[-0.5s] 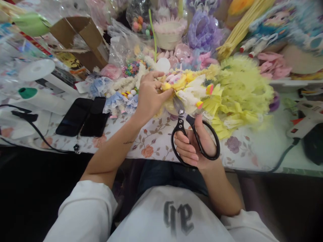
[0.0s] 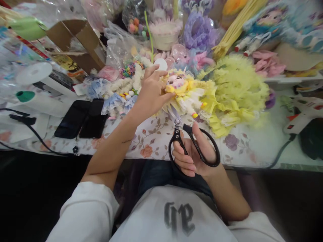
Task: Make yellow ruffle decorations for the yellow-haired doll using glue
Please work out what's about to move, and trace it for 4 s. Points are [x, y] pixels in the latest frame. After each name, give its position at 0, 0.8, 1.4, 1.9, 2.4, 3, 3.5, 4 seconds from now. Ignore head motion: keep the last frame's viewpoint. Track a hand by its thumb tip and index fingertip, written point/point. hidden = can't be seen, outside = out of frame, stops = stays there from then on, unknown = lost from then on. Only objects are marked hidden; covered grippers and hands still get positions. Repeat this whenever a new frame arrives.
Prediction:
black-handled scissors: [182, 130] [188, 118] [182, 123] [182, 123] [181, 122] [178, 129] [175, 122] [175, 125]
left hand: [172, 93]/[169, 93] [174, 87]/[174, 86] [169, 100]/[169, 102] [167, 98]/[170, 105] [164, 100]/[167, 100] [167, 97]/[169, 101] [163, 104]/[166, 103] [160, 99]/[161, 104]
right hand: [194, 121]/[184, 153] [200, 110]/[193, 136] [192, 115]/[180, 143] [192, 113]/[180, 143] [191, 115]/[179, 142] [188, 124]/[179, 153] [183, 112]/[172, 142] [181, 115]/[173, 144]

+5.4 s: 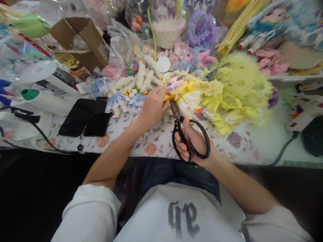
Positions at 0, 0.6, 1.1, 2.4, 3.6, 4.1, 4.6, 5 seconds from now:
yellow-haired doll: [183, 90] [182, 89] [181, 90] [180, 92] [178, 97] [180, 96] stops
black-handled scissors: [182, 122] [182, 122] [184, 123] [186, 125] [190, 123] [190, 117] [195, 113] [195, 112]
left hand: [166, 100]/[169, 98] [167, 100]/[170, 98] [168, 102]/[171, 100] [168, 109]/[171, 101] [161, 111]/[168, 105] [162, 105]/[170, 99] [167, 104]/[172, 102] [166, 100]/[170, 100]
right hand: [186, 111]/[178, 140] [176, 115]/[180, 141] [181, 119]/[186, 140] [183, 124]/[191, 144] [186, 121]/[199, 139] [190, 113]/[196, 135] [193, 112]/[206, 130] [188, 115]/[215, 133]

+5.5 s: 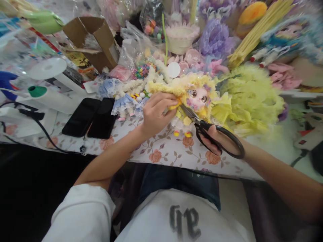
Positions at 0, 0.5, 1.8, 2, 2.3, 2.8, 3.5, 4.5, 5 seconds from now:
yellow-haired doll: [193, 103] [191, 101] [191, 96] [189, 94] [186, 92] [187, 92] [187, 101] [191, 99] [193, 97]
black-handled scissors: [202, 126] [196, 127] [198, 120] [198, 120] [195, 117] [193, 117] [196, 133] [194, 132] [194, 135]
left hand: [178, 104]/[177, 105] [174, 103]/[174, 106] [174, 99]/[177, 100] [172, 97]/[176, 96] [169, 98]/[170, 97] [169, 97]/[168, 99] [178, 105]/[164, 107] [174, 106]/[172, 111] [173, 102]/[171, 108]
right hand: [209, 128]/[212, 146] [203, 122]/[201, 147] [201, 108]/[203, 139] [200, 106]/[201, 139] [198, 103]/[198, 138] [194, 102]/[192, 136] [200, 119]/[200, 156] [197, 119]/[197, 152] [204, 128]/[194, 158]

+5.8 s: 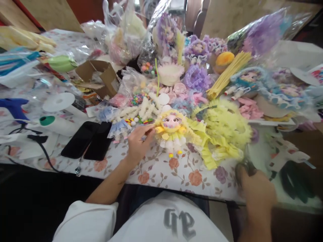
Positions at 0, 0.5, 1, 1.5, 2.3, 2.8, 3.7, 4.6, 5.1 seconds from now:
yellow-haired doll: [173, 130] [171, 129] [171, 130] [172, 133] [173, 143] [176, 143] stops
left hand: [154, 130]/[154, 128] [160, 131]/[157, 125] [142, 141]/[146, 140] [161, 135]/[160, 136] [146, 146]/[146, 142] [161, 147]/[161, 149] [161, 145]/[161, 141] [148, 136]/[144, 132] [165, 152]/[169, 150]
right hand: [241, 166]/[249, 175] [215, 140]/[213, 141] [177, 119]/[180, 115] [178, 125]/[177, 115] [181, 139]/[185, 119] [183, 140]/[187, 121] [184, 139]/[188, 121] [187, 136]/[190, 120] [185, 136]/[189, 120]

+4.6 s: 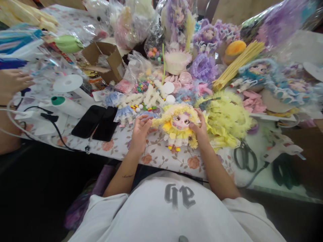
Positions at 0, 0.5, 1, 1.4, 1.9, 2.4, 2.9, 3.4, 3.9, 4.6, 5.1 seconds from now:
left hand: [152, 121]/[148, 117] [168, 136]/[171, 135] [165, 137]/[166, 136] [148, 125]/[150, 124] [165, 135]/[165, 135] [165, 136]/[163, 132] [166, 135]/[169, 131] [164, 116]/[165, 105] [170, 119]/[172, 112] [169, 117]/[169, 109] [169, 117]/[169, 109]
right hand: [189, 123]/[193, 109] [187, 123]/[192, 109] [187, 123]/[191, 109] [189, 124]/[193, 109] [188, 124]/[192, 109] [188, 124]/[193, 108] [187, 124]/[192, 109] [187, 122]/[189, 106] [188, 133]/[191, 114] [174, 141]/[171, 139] [174, 139]/[178, 143]

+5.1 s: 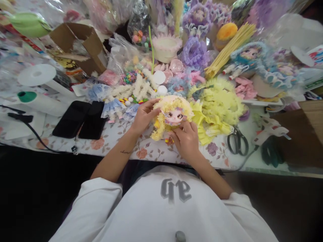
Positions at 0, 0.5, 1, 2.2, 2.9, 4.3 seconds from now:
yellow-haired doll: [173, 121] [170, 117] [170, 119] [172, 118] [171, 114] [172, 114]
right hand: [168, 131]/[172, 135] [189, 124]/[192, 121] [179, 128]/[178, 130] [186, 122]/[183, 121] [188, 116]/[184, 109] [181, 122]/[183, 129]

